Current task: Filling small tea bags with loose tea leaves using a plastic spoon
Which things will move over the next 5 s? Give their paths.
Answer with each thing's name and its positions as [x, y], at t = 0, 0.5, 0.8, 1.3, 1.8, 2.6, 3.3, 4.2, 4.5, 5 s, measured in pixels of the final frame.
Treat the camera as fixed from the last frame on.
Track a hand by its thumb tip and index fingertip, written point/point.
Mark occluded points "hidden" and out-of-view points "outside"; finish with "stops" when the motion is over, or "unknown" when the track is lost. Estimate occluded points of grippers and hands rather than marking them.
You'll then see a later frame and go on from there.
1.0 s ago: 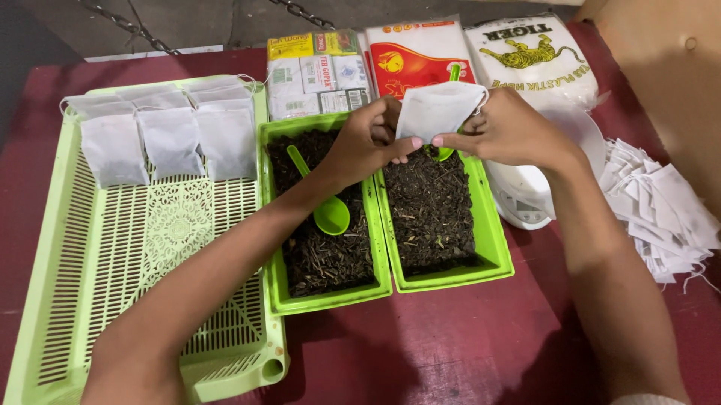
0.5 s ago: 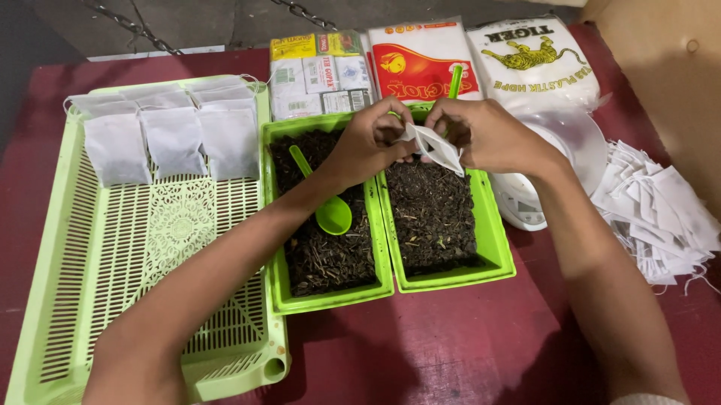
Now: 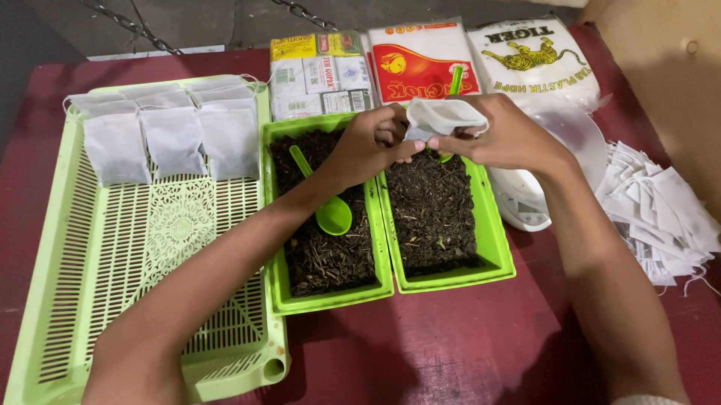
white drawstring tea bag: [443, 119] [441, 118] [444, 137] [443, 108] [439, 107] [439, 110] [437, 107] [441, 135] [442, 142] [432, 113]
left hand: [422, 147]/[418, 127] [421, 146]/[414, 138] [421, 143]/[419, 134] [415, 124]/[423, 122] [416, 138]/[413, 130] [418, 136]/[414, 130] [419, 144]/[420, 142] [416, 147]/[422, 125] [417, 152]/[420, 128] [422, 145]/[420, 141]
right hand: [441, 148]/[435, 117] [441, 153]/[440, 130] [440, 157]/[433, 137] [441, 149]/[422, 103] [445, 138]/[428, 116] [445, 140]/[426, 117] [453, 136]/[445, 123] [456, 138]/[439, 126] [451, 149]/[433, 119] [451, 134]/[443, 121]

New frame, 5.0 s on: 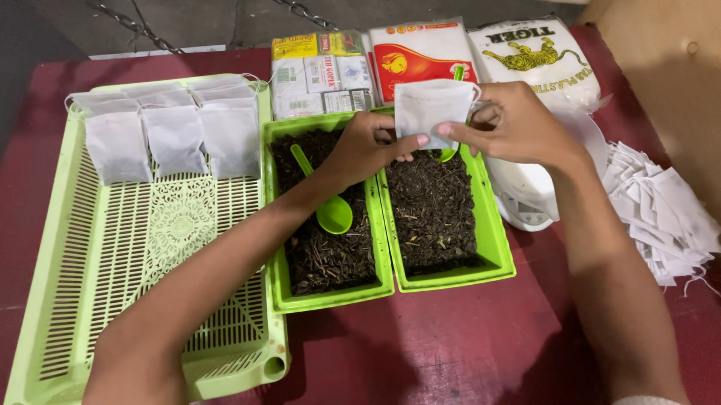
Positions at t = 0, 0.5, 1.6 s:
left hand: [423, 144]/[421, 140] [421, 138]/[421, 128] [415, 129]/[411, 113]
right hand: [452, 133]/[444, 121] [449, 121]/[447, 123] [451, 140]/[443, 88]

